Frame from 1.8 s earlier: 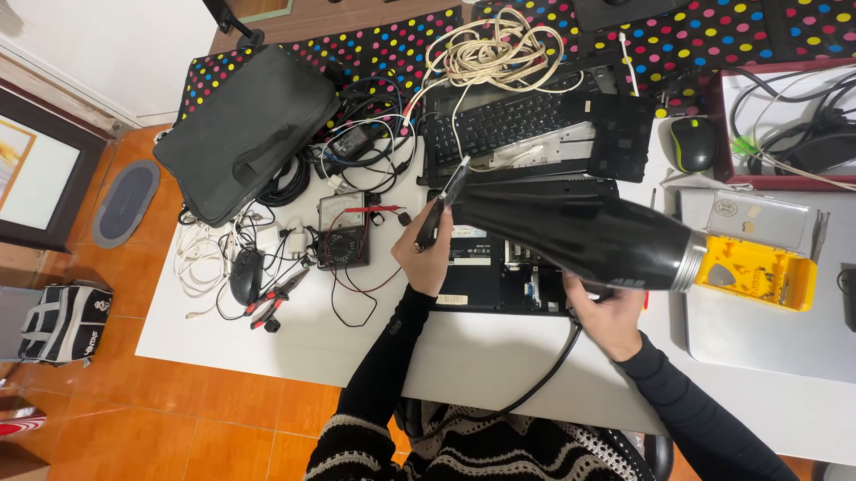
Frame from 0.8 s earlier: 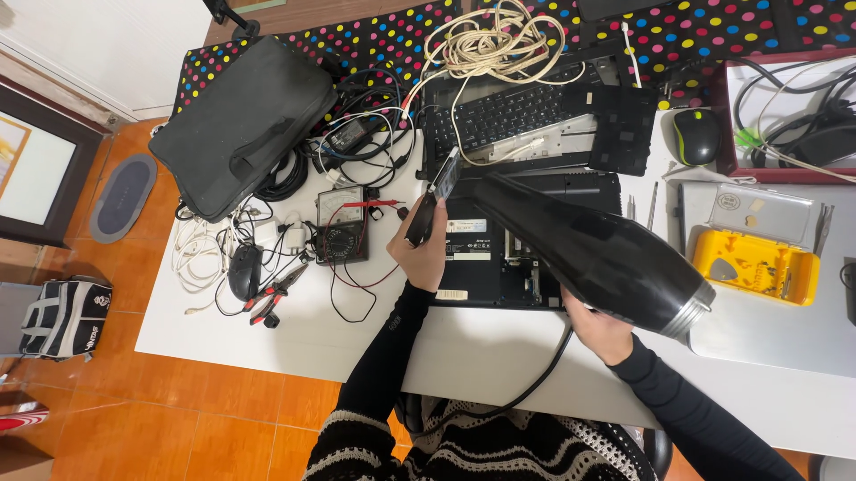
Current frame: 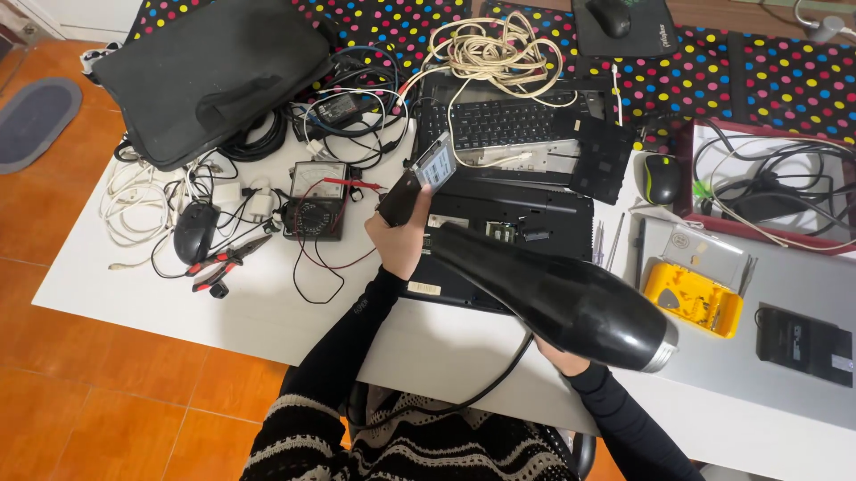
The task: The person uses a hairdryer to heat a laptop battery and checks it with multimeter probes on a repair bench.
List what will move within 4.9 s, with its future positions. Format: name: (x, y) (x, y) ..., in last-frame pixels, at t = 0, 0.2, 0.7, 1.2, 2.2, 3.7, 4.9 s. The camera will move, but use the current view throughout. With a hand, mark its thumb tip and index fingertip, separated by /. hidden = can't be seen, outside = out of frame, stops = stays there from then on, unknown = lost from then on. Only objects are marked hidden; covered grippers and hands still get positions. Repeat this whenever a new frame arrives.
silver SSD with black drive caddy: (419, 180) (414, 175) (403, 168) (407, 169) stops
left hand: (427, 191)/(422, 180) (423, 186)/(412, 176) (410, 181)/(400, 168) (413, 182)/(404, 171) (418, 183)/(405, 168) stops
right hand: (528, 315)/(533, 292) (527, 313)/(533, 287) (532, 312)/(525, 291) (558, 301)/(540, 280) (564, 297)/(535, 283) (530, 311)/(526, 290) (573, 300)/(548, 284)

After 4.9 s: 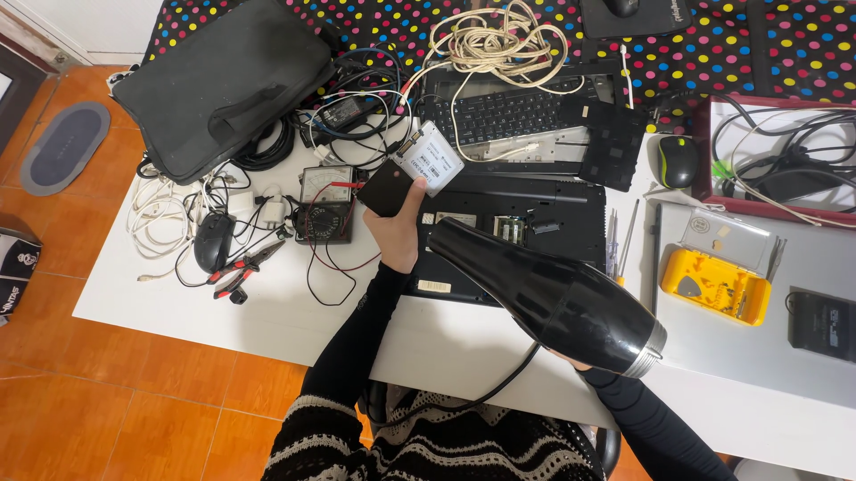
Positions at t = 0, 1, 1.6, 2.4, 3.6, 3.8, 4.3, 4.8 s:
right hand: (583, 293)/(556, 278) (606, 360)/(573, 348) (601, 324)/(563, 312) unknown

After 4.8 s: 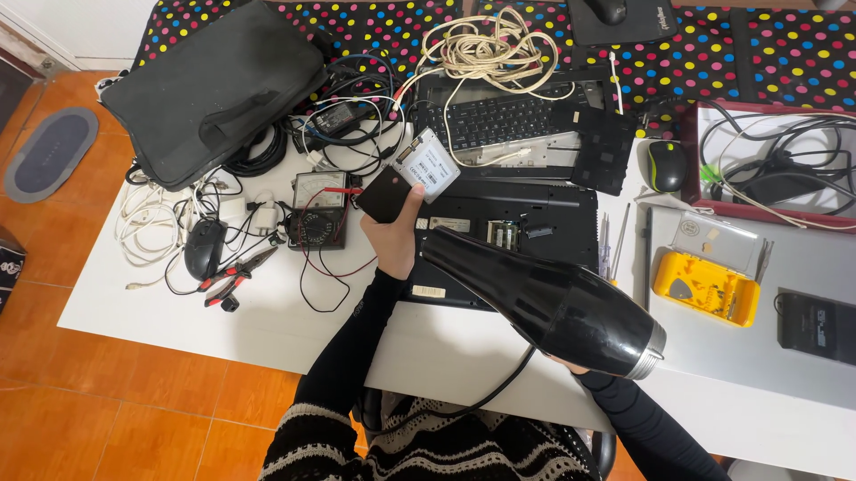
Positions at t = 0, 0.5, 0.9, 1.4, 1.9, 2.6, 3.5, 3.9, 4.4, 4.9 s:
black hair dryer: (555, 307) (572, 291) (558, 277) (579, 291) (584, 281) (590, 275) (567, 285) (561, 289) stops
silver SSD with black drive caddy: (408, 178) (407, 180) (407, 182) (433, 199) (425, 193) (428, 197) (414, 183) (403, 181) stops
left hand: (418, 190)/(410, 182) (417, 191)/(409, 183) (418, 193)/(409, 185) (434, 205)/(429, 188) (431, 201)/(422, 185) (433, 202)/(424, 188) (425, 197)/(417, 189) (416, 190)/(406, 182) stops
right hand: (561, 319)/(534, 288) (537, 313)/(535, 291) (537, 304)/(532, 286) (541, 307)/(542, 289) (552, 301)/(542, 286) (546, 288)/(553, 277) (535, 302)/(536, 280) (538, 305)/(522, 286) stops

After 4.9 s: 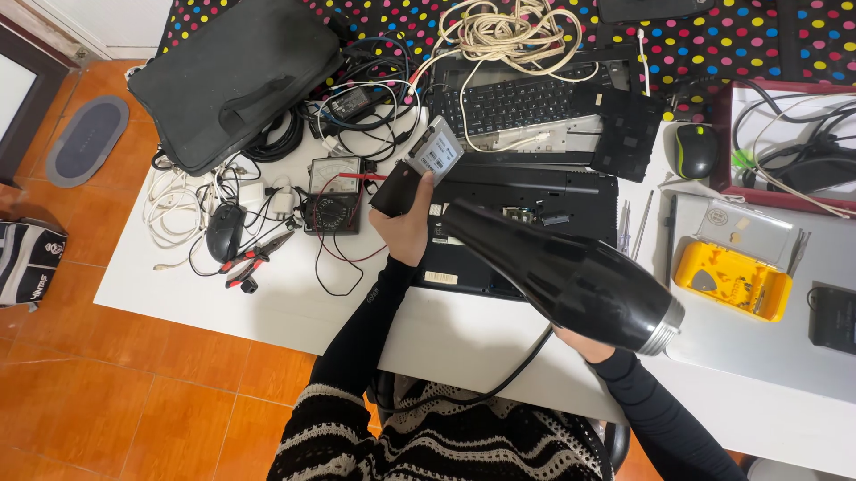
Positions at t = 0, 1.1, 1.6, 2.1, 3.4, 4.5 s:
right hand: (558, 292)/(537, 270) (546, 295)/(533, 271) (568, 276)/(538, 268) (552, 301)/(543, 275) stops

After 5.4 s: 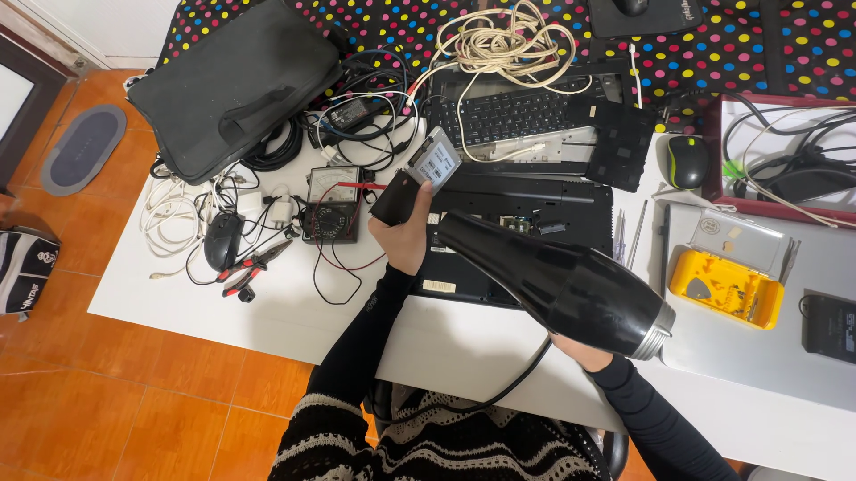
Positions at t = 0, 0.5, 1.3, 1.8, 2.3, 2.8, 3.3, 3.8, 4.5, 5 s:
black hair dryer: (566, 287) (571, 265) (600, 276) (605, 237) (422, 14) outside (399, 20) (390, 37) (355, 42) hidden
silver SSD with black drive caddy: (416, 178) (413, 175) (442, 193) (390, 161) (228, 212) (226, 237) (249, 241) (262, 246) (394, 214) (497, 235)
left hand: (427, 189)/(418, 179) (426, 186)/(416, 175) (451, 202)/(444, 187) (406, 174)/(393, 166) (261, 222)/(242, 212) (250, 254)/(232, 245) (266, 259)/(256, 255) (276, 264)/(269, 258) (406, 234)/(398, 213) (498, 253)/(498, 237)
right hand: (545, 306)/(536, 284) (550, 296)/(546, 277) (559, 299)/(557, 283) (568, 260)/(591, 244) (427, 76)/(444, 65) (410, 20)/(417, 26) (404, 45)/(408, 47) (409, 55)/(424, 55) (491, 205)/(481, 189) (548, 261)/(539, 250)

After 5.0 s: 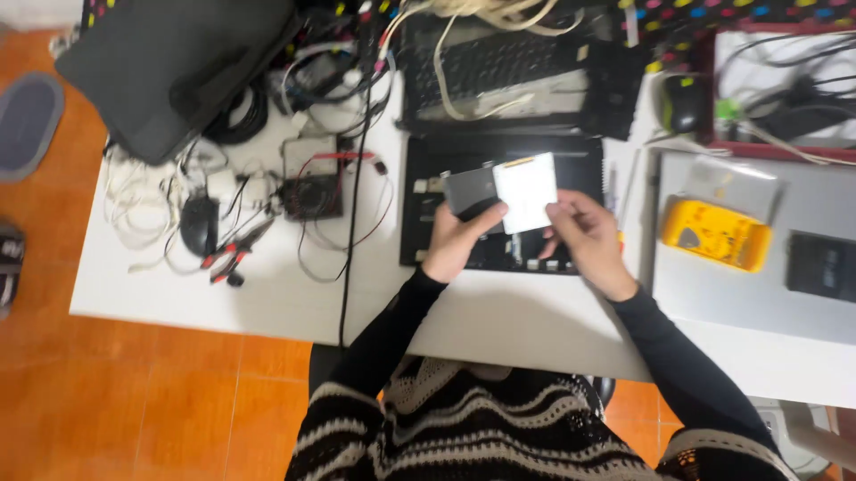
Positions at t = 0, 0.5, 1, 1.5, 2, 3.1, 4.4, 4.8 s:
silver SSD with black drive caddy: (500, 192) (508, 183) (251, 267) (287, 259) (284, 249) (299, 249) stops
left hand: (501, 207)/(499, 189) (494, 207)/(492, 186) (256, 278)/(248, 265) (285, 264)/(273, 241) (256, 237)/(246, 232) (490, 191)/(490, 170) (267, 245)/(254, 239) (266, 236)/(258, 225)
right hand: (551, 208)/(541, 197) (566, 226)/(554, 200) (573, 230)/(560, 208) (547, 234)/(534, 217) (538, 236)/(527, 219) (603, 219)/(594, 211) (584, 236)/(571, 226) (596, 230)/(584, 220)

